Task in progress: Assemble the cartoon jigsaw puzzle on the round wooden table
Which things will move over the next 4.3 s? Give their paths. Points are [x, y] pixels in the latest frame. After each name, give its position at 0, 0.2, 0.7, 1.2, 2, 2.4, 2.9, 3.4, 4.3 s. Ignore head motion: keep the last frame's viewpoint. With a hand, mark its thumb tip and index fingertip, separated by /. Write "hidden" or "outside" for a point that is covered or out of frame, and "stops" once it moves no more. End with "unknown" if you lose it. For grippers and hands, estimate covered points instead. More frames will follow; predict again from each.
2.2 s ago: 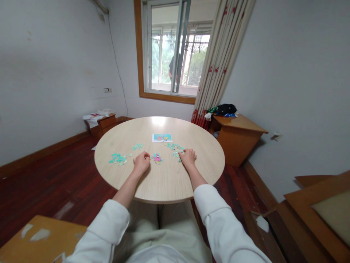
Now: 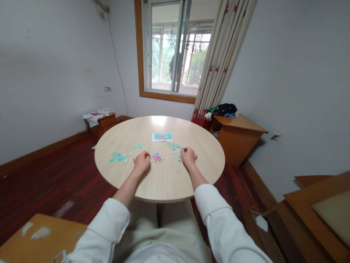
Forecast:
left hand: [147, 157]/[150, 157] [147, 157]/[150, 157] [147, 157]/[150, 157] [147, 157]/[150, 157] [148, 157]/[151, 157] [151, 157]/[153, 155] [159, 164]/[161, 158] [159, 164]/[162, 160] [147, 155]/[150, 154]

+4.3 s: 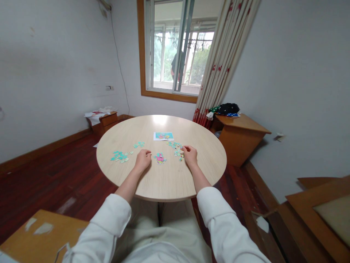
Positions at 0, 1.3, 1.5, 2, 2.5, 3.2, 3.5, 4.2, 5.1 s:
left hand: [148, 154]/[151, 153] [147, 152]/[149, 151] [146, 152]/[147, 152] [145, 152]/[146, 152] [146, 153]/[147, 153] [148, 153]/[147, 153] [148, 153]/[148, 152] [148, 149]/[149, 148] [150, 148]/[148, 144]

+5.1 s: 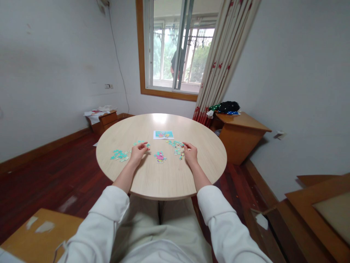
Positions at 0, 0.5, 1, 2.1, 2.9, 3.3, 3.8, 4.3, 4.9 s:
small teal puzzle piece: [147, 145] [147, 146] [146, 146] [148, 147] [148, 146] [148, 147] [149, 147] [149, 147] [153, 149]
left hand: [149, 147]/[148, 143] [149, 146]/[147, 145] [149, 145]/[148, 145] [150, 146]/[146, 147] [150, 146]/[147, 147] [150, 147]/[147, 147] [150, 147]/[147, 147] [151, 147]/[148, 148] [155, 148]/[151, 149]

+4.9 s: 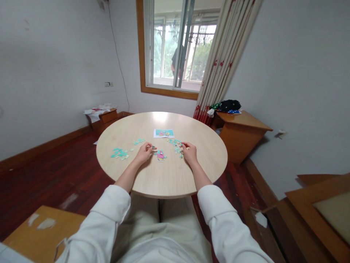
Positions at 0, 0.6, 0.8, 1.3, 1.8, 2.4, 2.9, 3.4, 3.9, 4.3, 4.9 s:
small teal puzzle piece: [154, 148] [157, 152] [159, 153] [159, 155] [159, 155] [159, 155] [159, 155] [159, 155] [160, 155] [159, 155] [152, 146]
left hand: [155, 147]/[152, 148] [158, 152]/[156, 152] [159, 153]/[157, 153] [160, 155]/[158, 155] [159, 155]/[158, 155] [159, 154]/[158, 155] [159, 154]/[157, 155] [159, 155]/[157, 155] [159, 155]/[157, 155] [159, 154]/[157, 155] [154, 145]/[151, 147]
right hand: [183, 145]/[180, 144] [176, 148]/[172, 147] [173, 150]/[169, 148] [170, 153]/[166, 153] [168, 155]/[165, 155] [168, 156]/[165, 156] [167, 156]/[165, 156] [167, 157]/[166, 157] [167, 156]/[166, 156] [163, 159]/[166, 156] [167, 155]/[167, 155]

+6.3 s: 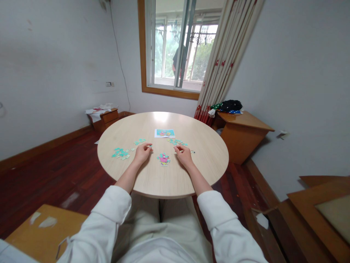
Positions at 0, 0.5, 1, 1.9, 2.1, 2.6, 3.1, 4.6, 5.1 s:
bunch of loose multicolored puzzle pieces: [179, 142] [179, 142] [179, 142] [179, 142] [179, 142] [178, 146] [177, 144] [164, 145] [162, 145]
left hand: [152, 147]/[152, 145] [146, 147]/[148, 147] [144, 149]/[147, 147] [144, 150]/[147, 148] [144, 150]/[147, 149] [162, 155]/[163, 151] [168, 163]/[169, 157] stops
right hand: [175, 148]/[174, 149] [175, 147]/[174, 150] [186, 146]/[184, 147] [185, 151]/[183, 151] [186, 150]/[183, 150] [174, 153]/[182, 145] [174, 147]/[183, 141] [158, 147]/[157, 143] [155, 145]/[155, 141]

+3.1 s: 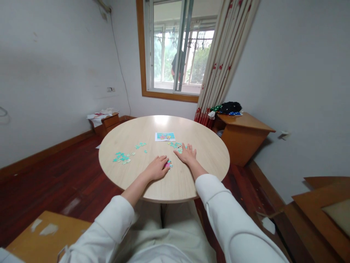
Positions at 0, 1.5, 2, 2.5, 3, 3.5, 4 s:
bunch of loose multicolored puzzle pieces: [178, 148] [165, 148] stops
left hand: [169, 166]/[170, 160] [169, 167]/[170, 163] [169, 167]/[170, 162] [168, 165]/[169, 161] [160, 154]/[163, 155] [161, 156]/[162, 156] [159, 155]/[161, 152]
right hand: [174, 151]/[183, 144] [159, 151]/[157, 147] [156, 148]/[156, 145] [176, 148]/[173, 147] [171, 155]/[170, 148] [179, 151]/[175, 147] [177, 151]/[175, 148]

